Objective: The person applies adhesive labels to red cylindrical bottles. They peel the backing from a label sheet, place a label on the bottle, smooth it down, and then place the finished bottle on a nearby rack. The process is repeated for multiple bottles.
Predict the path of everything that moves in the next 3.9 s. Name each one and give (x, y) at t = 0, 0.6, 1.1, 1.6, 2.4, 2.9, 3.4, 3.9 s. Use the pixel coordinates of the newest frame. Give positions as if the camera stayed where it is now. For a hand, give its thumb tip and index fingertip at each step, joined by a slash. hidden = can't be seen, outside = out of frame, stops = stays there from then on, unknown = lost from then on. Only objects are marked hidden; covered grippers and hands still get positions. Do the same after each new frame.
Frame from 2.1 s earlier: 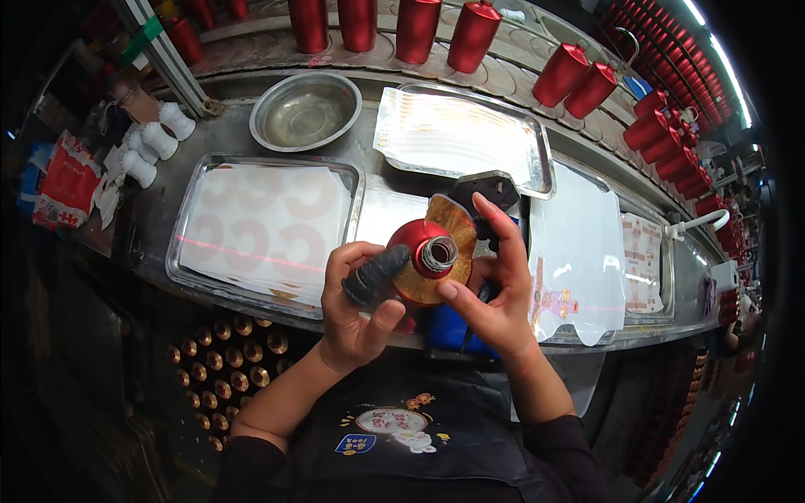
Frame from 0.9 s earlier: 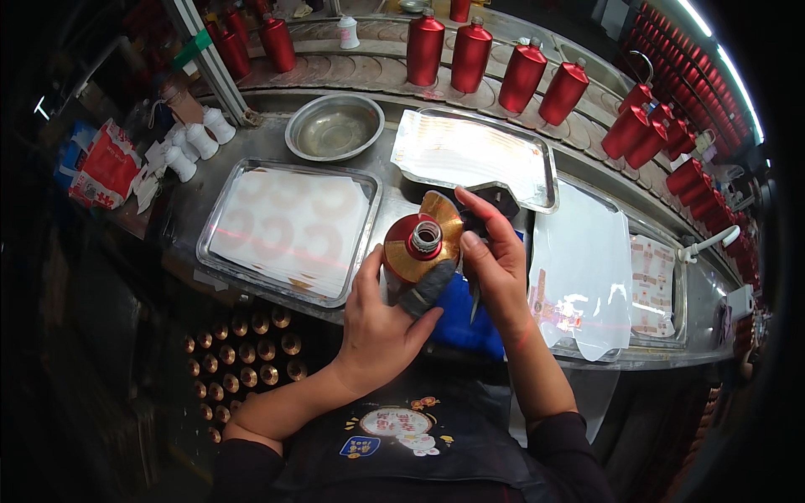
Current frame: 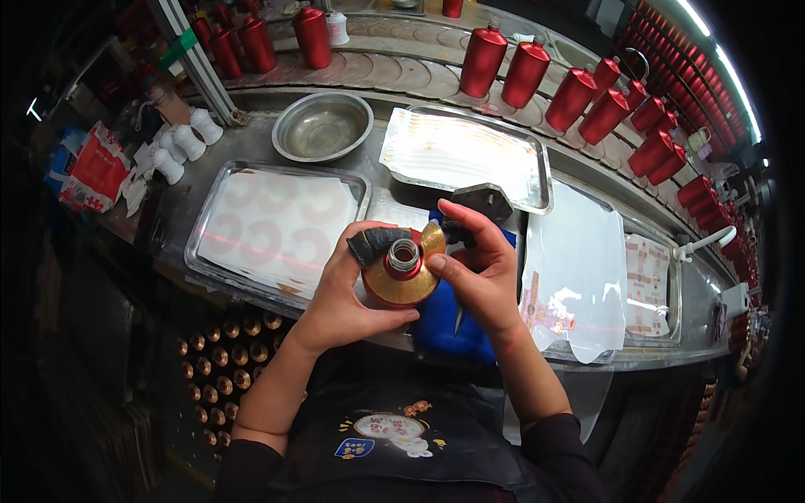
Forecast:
dark blue scraper: (457, 318) (458, 338) (451, 340) (448, 336) (457, 341) (458, 293) (478, 267) (444, 298)
left hand: (409, 320)/(394, 226) (394, 303)/(405, 243) (401, 299)/(408, 250) (406, 299)/(408, 252) (407, 298)/(405, 244) (392, 307)/(398, 246) (405, 311)/(404, 249) (402, 330)/(404, 246)
right hand: (431, 261)/(439, 204) (439, 278)/(448, 230) (417, 293)/(422, 255) (415, 281)/(418, 254) (425, 292)/(423, 256) (447, 298)/(458, 274) (460, 266)/(479, 248) (453, 318)/(445, 317)

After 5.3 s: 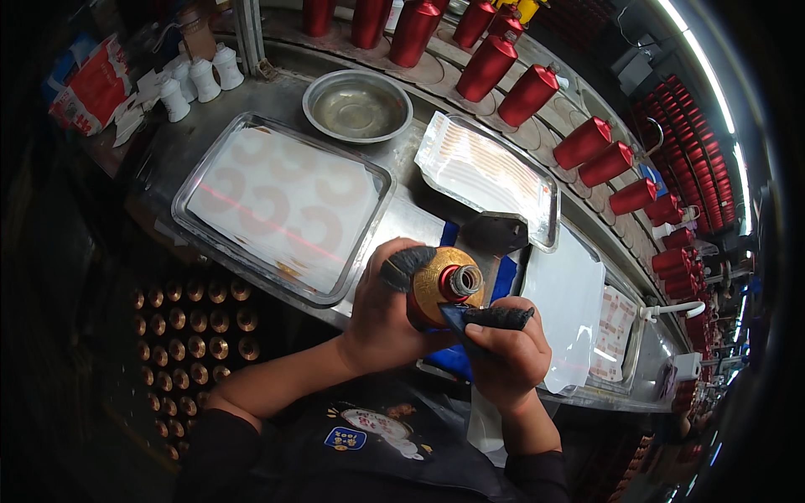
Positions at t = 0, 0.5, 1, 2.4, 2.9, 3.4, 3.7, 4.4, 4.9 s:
red bottle: (440, 288) (448, 288) (437, 281) (396, 271) (393, 269) (397, 283) (402, 283) (393, 269) (409, 254)
gold ring-shaped label: (443, 284) (451, 286) (440, 280) (394, 277) (393, 275) (397, 283) (403, 283) (394, 270) (414, 253)
dark blue scraper: (465, 326) (462, 324) (458, 319) (473, 239) (469, 263) (458, 231) (435, 192) (467, 227) (425, 306)
left hand: (455, 322)/(434, 242) (450, 331)/(444, 252) (438, 326)/(443, 245) (407, 308)/(426, 235) (409, 307)/(416, 232) (400, 325)/(402, 216) (398, 321)/(406, 224) (394, 306)/(404, 223) (416, 294)/(412, 213)
right hand: (464, 330)/(470, 325) (455, 327)/(466, 324) (461, 324)/(464, 312) (459, 239)/(472, 227) (454, 267)/(466, 250) (443, 238)/(454, 225) (422, 211)/(423, 195) (452, 228)/(461, 216) (427, 310)/(425, 295)

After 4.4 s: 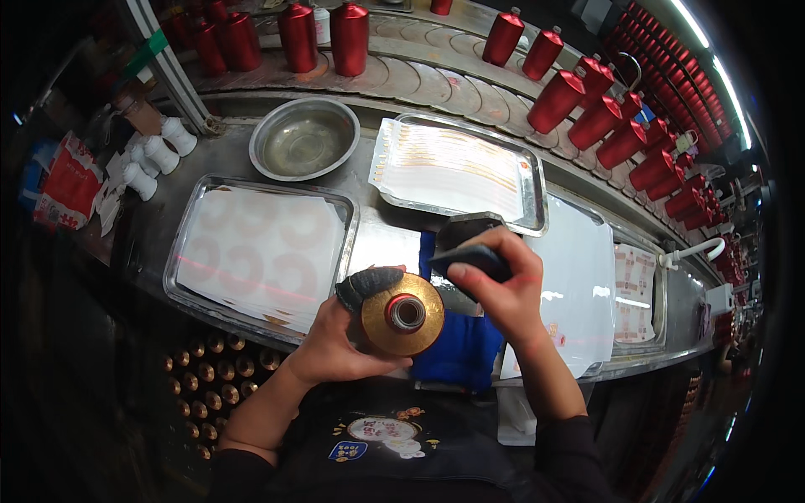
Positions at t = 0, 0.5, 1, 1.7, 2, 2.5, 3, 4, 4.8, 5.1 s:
red bottle: (401, 316) (423, 291) (422, 297) (419, 295) (411, 307) (462, 345) (458, 331) (440, 352) stops
gold ring-shaped label: (402, 317) (399, 309) (365, 314) (358, 296) (393, 323) (518, 295) (530, 266) (526, 254) stops
dark blue scraper: (469, 264) (438, 367) (409, 365) (389, 345) (417, 390) hidden hidden hidden hidden hidden
thin gold strip label: hidden hidden hidden hidden hidden hidden hidden (454, 154) (594, 289) (515, 372)
left hand: (409, 363)/(398, 275) (429, 344)/(402, 267) (414, 344)/(368, 272) (411, 338)/(366, 281) (423, 357)/(385, 283) (524, 334)/(475, 290) (511, 289)/(457, 264) (401, 137)/(397, 126) (591, 261)/(605, 243) (489, 374)/(499, 330)
right hand: (452, 270)/(460, 252) (442, 366)/(434, 362) (419, 364)/(404, 362) (397, 361)/(378, 351) (427, 397)/(419, 388) (509, 379)/(522, 332) (513, 348)/(523, 304) (526, 341)/(530, 312) (592, 299)/(589, 294) (533, 372)/(534, 374)

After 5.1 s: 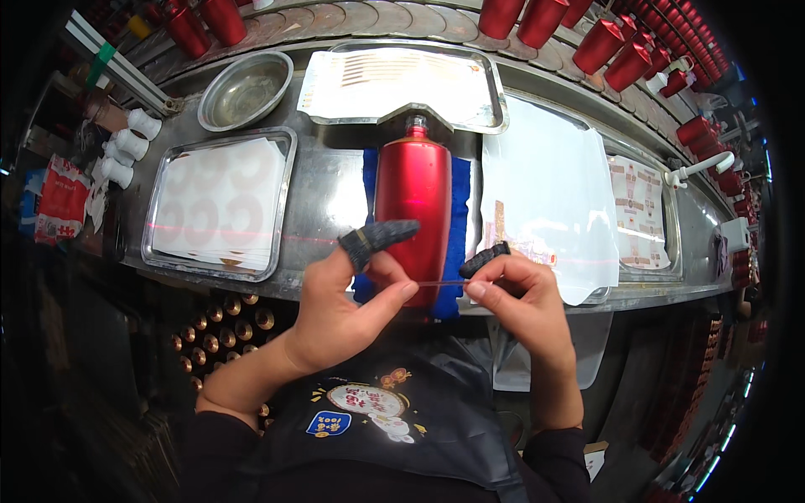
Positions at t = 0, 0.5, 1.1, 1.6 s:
thin gold strip label: (441, 284) (413, 290) (422, 289) (429, 293)
left hand: (406, 286)/(406, 233) (385, 285)/(374, 271) (398, 297)/(381, 225) unknown
right hand: (470, 286)/(475, 289) (440, 298)/(450, 300) (447, 288)/(454, 292) (446, 291)/(460, 295)

